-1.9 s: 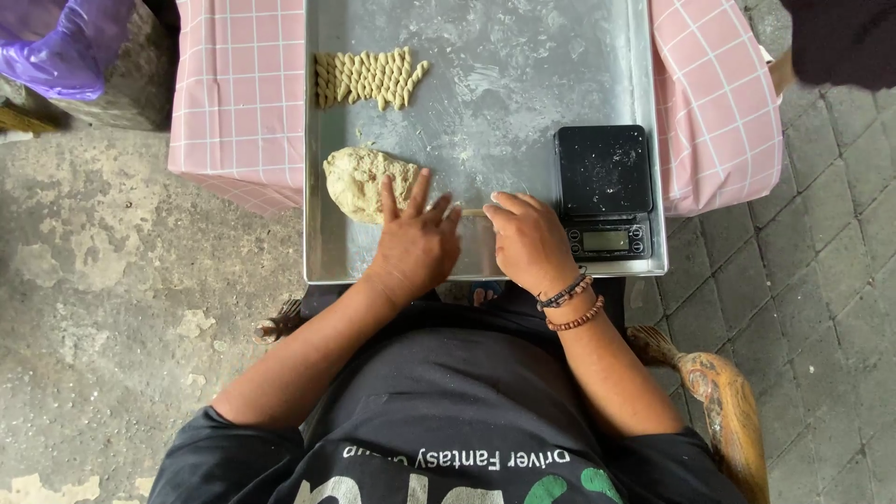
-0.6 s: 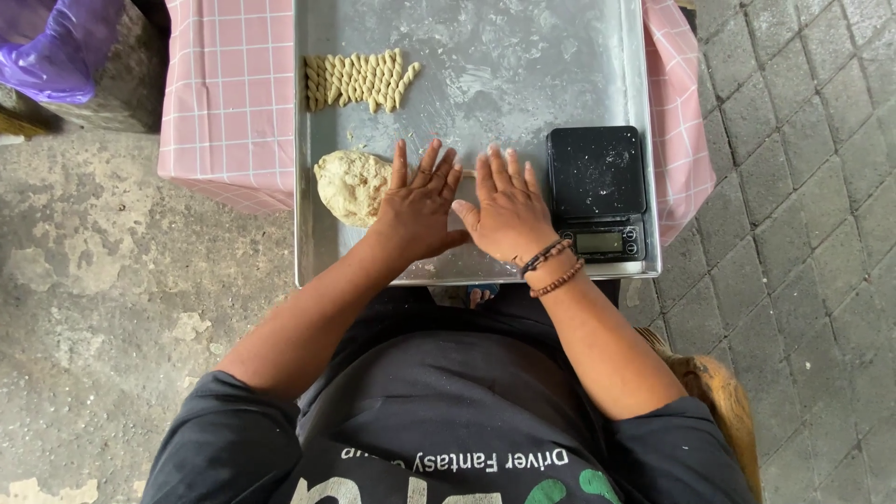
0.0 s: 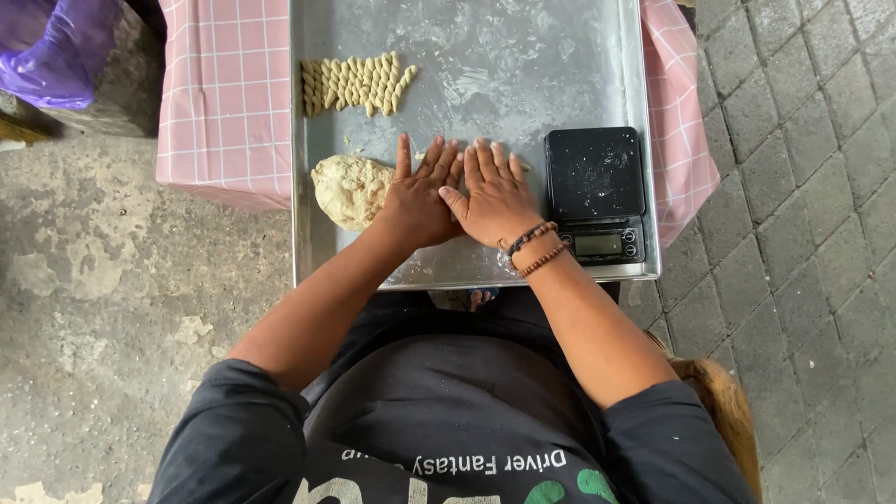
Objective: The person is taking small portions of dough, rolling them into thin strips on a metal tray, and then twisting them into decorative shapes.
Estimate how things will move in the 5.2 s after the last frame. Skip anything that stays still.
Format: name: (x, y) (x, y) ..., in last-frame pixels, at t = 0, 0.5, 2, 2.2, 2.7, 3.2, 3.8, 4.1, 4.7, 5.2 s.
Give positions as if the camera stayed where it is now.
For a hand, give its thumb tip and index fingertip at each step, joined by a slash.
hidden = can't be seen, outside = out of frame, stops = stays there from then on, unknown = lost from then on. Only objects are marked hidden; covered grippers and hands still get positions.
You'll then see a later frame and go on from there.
thin dough strip: (462, 154) (465, 140) (464, 118) (464, 130) (495, 191) (500, 217) (505, 212) (518, 205) (525, 184) (519, 174)
left hand: (478, 222)/(462, 158) (475, 203)/(462, 143) (420, 185)/(407, 143) (426, 174)/(421, 137) (492, 202)/(497, 187) (499, 209)/(505, 214) (507, 228)/(496, 205) (522, 219)/(516, 197) (515, 189)/(516, 185) (523, 189)/(517, 172)
right hand: (440, 187)/(469, 153) (440, 173)/(470, 139) (481, 126)/(480, 124) (471, 135)/(470, 134) (507, 191)/(501, 180) (513, 213)/(505, 202) (519, 211)/(513, 206) (535, 210)/(528, 203) (541, 189)/(534, 175) (540, 173)/(528, 162)

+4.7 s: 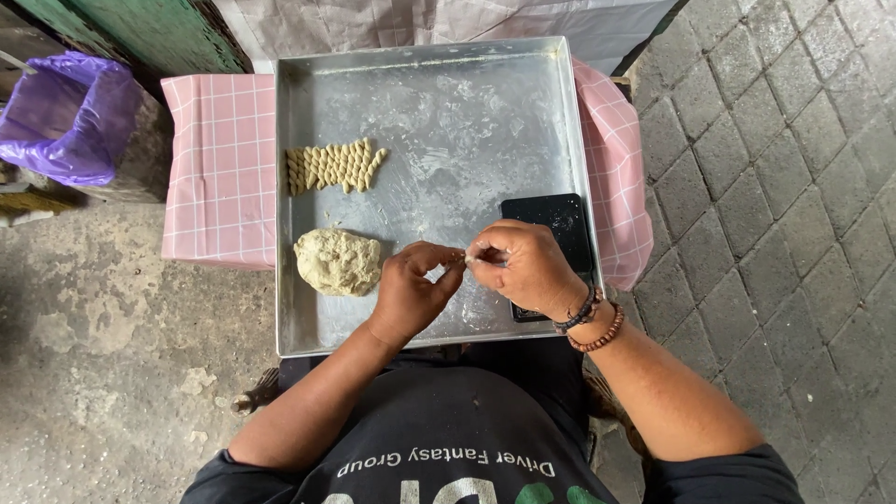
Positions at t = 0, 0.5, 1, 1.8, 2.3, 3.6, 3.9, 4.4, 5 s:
right hand: (480, 264)/(472, 253) (476, 252)/(463, 246) (467, 247)/(467, 248) (464, 251)/(461, 251) (466, 249)/(464, 247) (471, 242)/(470, 237) stops

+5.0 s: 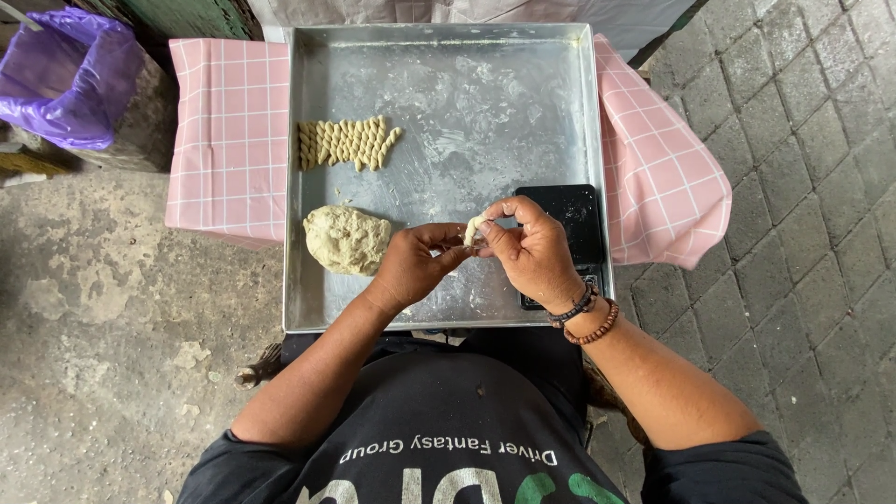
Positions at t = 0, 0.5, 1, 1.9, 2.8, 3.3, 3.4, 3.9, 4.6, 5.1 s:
thin dough strip: (472, 230) (474, 224) (476, 226) (447, 195) (392, 133) (386, 135) stops
left hand: (473, 250)/(472, 231) (465, 241)/(461, 232) (467, 248)/(468, 242) (436, 229)/(433, 222) (389, 177)/(390, 178) (385, 178)/(386, 177) (388, 178)/(390, 180) (377, 176)/(378, 179) (313, 228)/(308, 221) (294, 237)/(292, 231)
right hand: (486, 224)/(488, 220) (494, 215)/(497, 210) (493, 216)/(495, 210) (458, 165)/(460, 179) (398, 101)/(404, 110) (391, 113)/(396, 115) (399, 113)/(400, 116) (397, 134)/(393, 114) (408, 143)/(397, 113) (401, 147)/(395, 113)

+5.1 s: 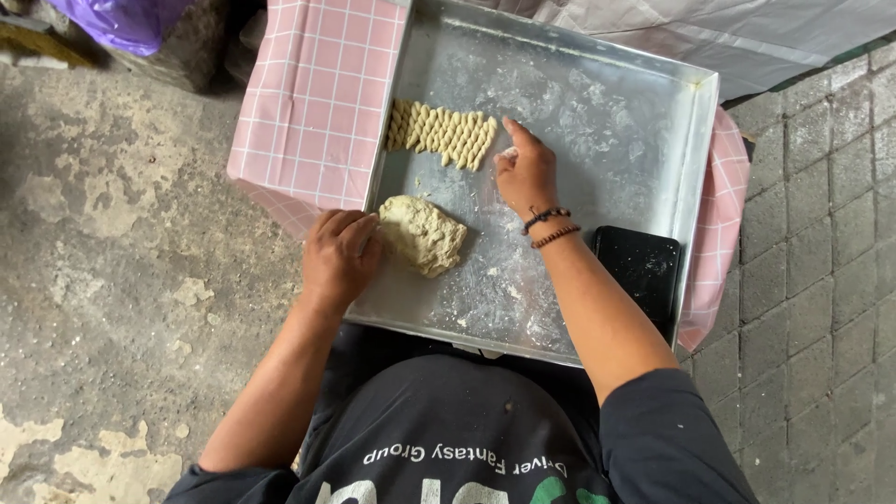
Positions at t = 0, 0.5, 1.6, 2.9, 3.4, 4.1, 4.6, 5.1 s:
left hand: (376, 227)/(375, 221) (403, 235)/(399, 215) (392, 231)/(398, 222) (397, 239)/(406, 225) (411, 254)/(415, 237) (425, 262)/(428, 244) (429, 271)/(439, 247) (416, 263)/(432, 249)
right hand: (498, 155)/(502, 119) (459, 232)/(452, 220) (416, 271)/(431, 256) (414, 260)/(418, 239) (437, 265)/(428, 258) (423, 272)/(420, 268) (427, 271)/(431, 263) (444, 275)/(443, 267)

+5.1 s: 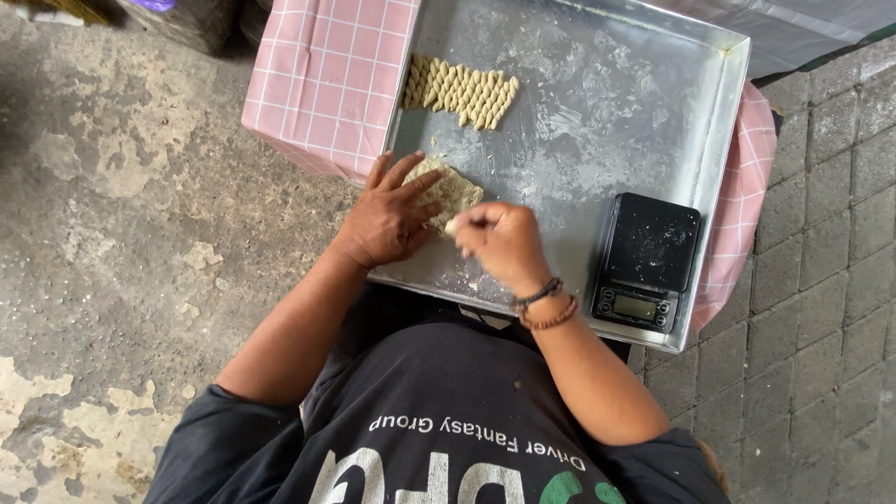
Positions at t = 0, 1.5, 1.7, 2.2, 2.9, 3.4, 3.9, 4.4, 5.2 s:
small dough piece: hidden (459, 197) (477, 197) (481, 191) (513, 193) (651, 237) (654, 242) (654, 242) (589, 227)
left hand: (427, 223)/(443, 209) (435, 223)/(428, 213) (438, 222)/(431, 212) (473, 206)/(464, 173) (459, 186)/(446, 143) (475, 220)/(479, 195) (454, 217)/(460, 198) (453, 215)/(459, 195) (610, 231)/(635, 181)
right hand: (455, 232)/(454, 224) (472, 199)/(468, 193) (485, 195)/(495, 187) (484, 191)/(490, 182) (529, 188)/(521, 181) (664, 238)/(676, 219) (684, 257)/(668, 233) (675, 249)/(677, 237) (569, 230)/(582, 218)

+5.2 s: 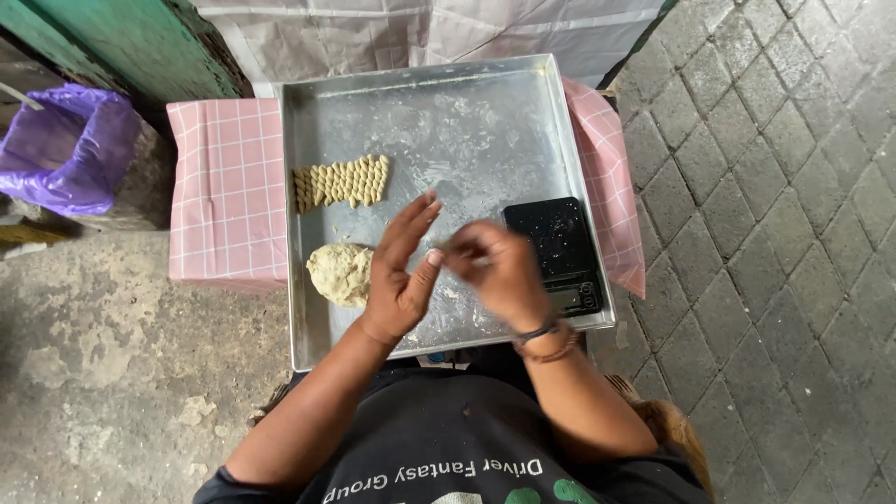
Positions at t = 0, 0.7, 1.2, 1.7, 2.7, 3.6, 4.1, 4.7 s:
left hand: (435, 249)/(441, 203) (512, 340)/(520, 238) (493, 300)/(491, 205) (495, 304)/(478, 216) (496, 315)/(491, 226) (492, 298)/(473, 219) (504, 324)/(494, 236) (516, 336)/(517, 245)
right hand: (436, 258)/(443, 244) (509, 216)/(446, 191) (521, 219)/(444, 190) (512, 220)/(440, 192) (509, 222)/(442, 200) (501, 226)/(431, 205) (517, 215)/(447, 196) (491, 221)/(429, 204)

